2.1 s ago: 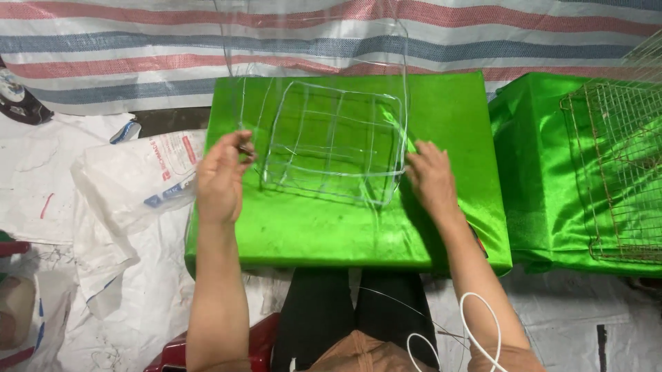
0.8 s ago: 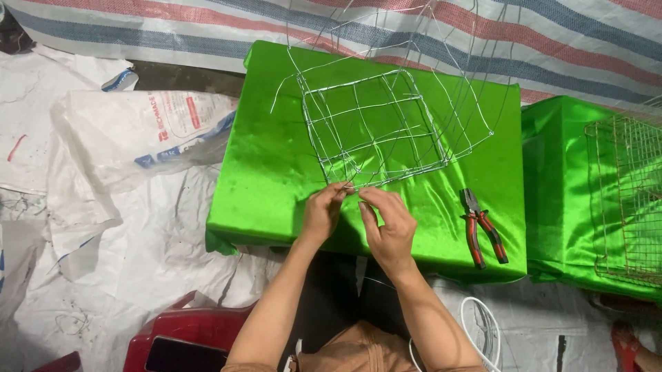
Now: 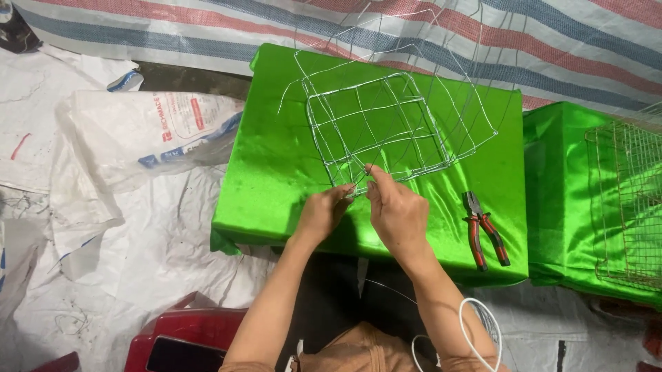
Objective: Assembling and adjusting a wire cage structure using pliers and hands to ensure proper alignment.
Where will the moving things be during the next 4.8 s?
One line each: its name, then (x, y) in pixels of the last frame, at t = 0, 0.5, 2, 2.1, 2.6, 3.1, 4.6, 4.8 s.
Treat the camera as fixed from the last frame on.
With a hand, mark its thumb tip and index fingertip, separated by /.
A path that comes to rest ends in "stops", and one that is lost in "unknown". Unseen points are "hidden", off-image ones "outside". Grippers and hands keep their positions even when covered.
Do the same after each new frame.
long silver wire strand: (398, 292) (398, 292) (398, 292) (398, 292) (398, 292) (398, 292) (443, 315) (473, 325)
left hand: (350, 194)/(354, 192) (349, 145)/(352, 141) (380, 154)/(351, 141) (377, 153)/(351, 139) (373, 158)/(347, 133) (385, 175)/(376, 172) (380, 234)/(381, 225) (409, 296)/(412, 289)
right hand: (370, 182)/(367, 169) (365, 180)/(370, 177) (388, 169)/(387, 164) (391, 166)/(390, 160) (391, 170)/(393, 153) (422, 176)/(421, 163) (397, 293)/(396, 295) (424, 304)/(416, 302)

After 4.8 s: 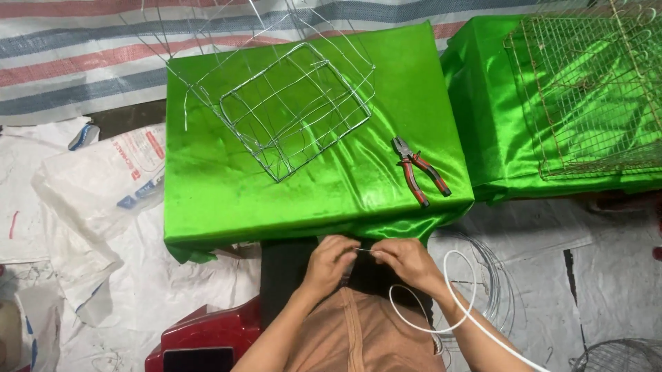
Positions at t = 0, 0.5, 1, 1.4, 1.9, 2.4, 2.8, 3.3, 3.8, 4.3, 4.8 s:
long silver wire strand: (414, 258) (432, 247) (441, 239) (431, 229) (394, 213) (374, 163) (339, 101) (327, 56) (329, 77) (343, 60) (346, 63)
left hand: (352, 250)/(357, 244) (309, 294)/(323, 288) (294, 325)/(314, 307) (286, 267)/(292, 263) (332, 233)/(322, 239) (253, 215)/(256, 216) (149, 156)/(145, 150) (159, 111)/(171, 115) (184, 115)/(198, 113) (209, 121)/(224, 117) (208, 128)/(224, 124)
right hand: (372, 253)/(366, 254) (476, 239)/(472, 236) (487, 230)/(482, 226) (480, 227)/(478, 221) (384, 223)/(379, 205) (405, 164)/(403, 162) (426, 102)/(414, 100) (385, 51)/(376, 45) (370, 71)/(362, 71) (384, 53)/(374, 57) (382, 59)/(372, 61)

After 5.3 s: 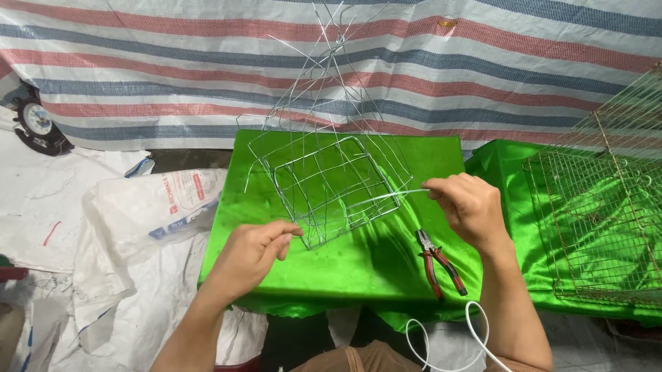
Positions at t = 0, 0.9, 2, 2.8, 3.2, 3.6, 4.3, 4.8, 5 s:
long silver wire strand: (409, 192) (405, 191) (402, 204) (400, 210) (415, 213) (406, 226) (403, 214) (396, 223) (398, 227)
left hand: (287, 237)/(302, 235) (330, 206)/(308, 180) (320, 202)/(316, 185) (303, 203)/(300, 185) (309, 254)/(326, 268) (305, 257)/(316, 267) (312, 211)/(301, 185) (304, 200)/(302, 190) (303, 202)/(301, 199)
right hand: (432, 190)/(422, 187) (391, 186)/(393, 190) (368, 194)/(367, 195) (389, 203)/(370, 203) (358, 224)/(347, 228) (344, 237)/(333, 240) (354, 190)/(338, 184) (340, 198)/(327, 191) (340, 196)/(327, 189)

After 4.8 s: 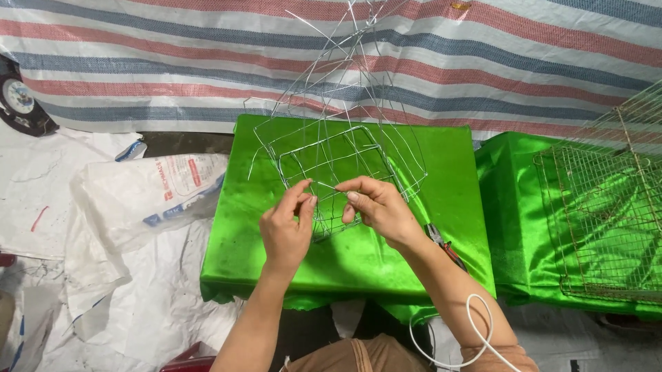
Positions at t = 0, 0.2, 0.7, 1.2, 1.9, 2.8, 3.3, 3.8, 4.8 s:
silver wire cage frame: (339, 143) (338, 144) (351, 144) (319, 150) (315, 157) stops
long silver wire strand: (409, 222) (411, 227) (479, 229) (471, 221) (448, 217) (415, 278) (391, 270) (381, 263) (400, 208)
left hand: (311, 197)/(309, 186) (310, 198)/(308, 195) (335, 211)/(313, 187) (235, 166)/(234, 152) (331, 219)/(326, 193) (331, 323)/(316, 326) (272, 292)/(284, 293) (301, 267)/(302, 265) (324, 206)/(340, 203)
right hand: (350, 195)/(336, 187) (350, 193)/(336, 185) (417, 189)/(407, 178) (415, 190)/(404, 182) (387, 196)/(375, 196) (377, 293)/(366, 300) (398, 263)/(386, 271) (394, 260)/(379, 256) (409, 208)/(395, 209)

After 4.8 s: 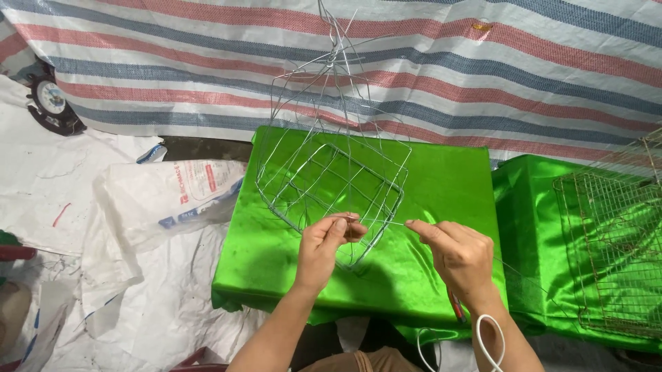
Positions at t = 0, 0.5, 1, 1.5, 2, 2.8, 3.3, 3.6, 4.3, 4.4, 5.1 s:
silver wire cage frame: (333, 168) (334, 170) (334, 170) (336, 169) (336, 169) (337, 169) (337, 167) (342, 171) (337, 174) (343, 173) (353, 165)
long silver wire strand: (419, 227) (433, 218) (436, 215) (440, 215) (443, 221) (444, 225) (445, 220) (446, 217) (463, 232) (466, 230) (462, 223)
left hand: (342, 221)/(359, 219) (337, 216)/(360, 217) (336, 219)/(358, 221) (335, 220)/(358, 219) (336, 220)/(357, 218) (338, 218)/(358, 221) (336, 216)/(353, 227) (347, 218)/(358, 222) (353, 230)/(350, 216) (353, 229)/(351, 216) (343, 230)/(337, 208)
right hand: (428, 228)/(413, 229) (424, 214)/(408, 215) (420, 210)/(403, 211) (418, 213)/(403, 211) (393, 217)/(387, 219) (393, 219)/(392, 221) (390, 217)/(389, 220) (388, 215)/(387, 218) (393, 225)/(391, 228) (393, 225)/(393, 228) (382, 224)/(383, 226)

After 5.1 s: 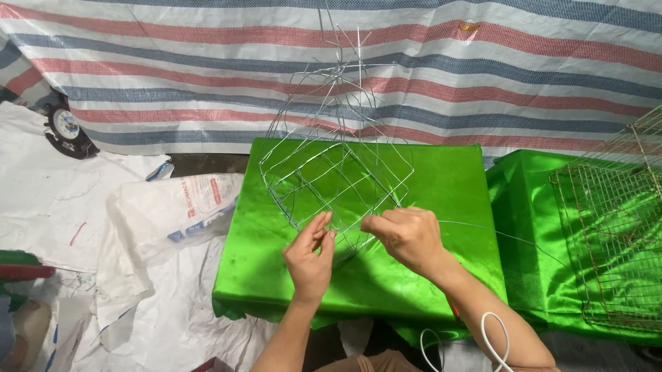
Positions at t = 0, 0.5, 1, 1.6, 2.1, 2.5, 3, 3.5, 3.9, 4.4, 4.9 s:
silver wire cage frame: (337, 170) (335, 172) (331, 173) (320, 178) (327, 181) (326, 180) (329, 182) (326, 185) stops
long silver wire strand: (445, 221) (445, 219) (448, 217) (447, 228) (444, 235) (443, 249) (447, 248) (446, 265) (453, 257) (412, 289) (397, 335)
red and black pliers: (454, 308) (454, 308) (454, 308) (454, 308) (454, 308) (454, 308) (454, 308) (454, 308) (454, 308) (454, 308) (457, 274)
left hand: (331, 234)/(324, 213) (328, 232)/(326, 215) (331, 227)/(335, 224) (332, 234)/(334, 229) (336, 241)/(339, 241) (337, 242)/(339, 241) (340, 257)/(325, 233) (354, 262)/(371, 255) (348, 264)/(342, 242) (356, 252)/(354, 245) (355, 249)/(353, 241)
right hand: (366, 226)/(368, 228) (360, 223)/(364, 225) (361, 225)/(365, 229) (351, 238)/(351, 229) (339, 254)/(345, 255) (340, 253)/(344, 258) (361, 247)/(357, 246) (364, 255)/(366, 253) (387, 253)/(379, 258) (423, 298)/(419, 292) (448, 282)/(459, 283)

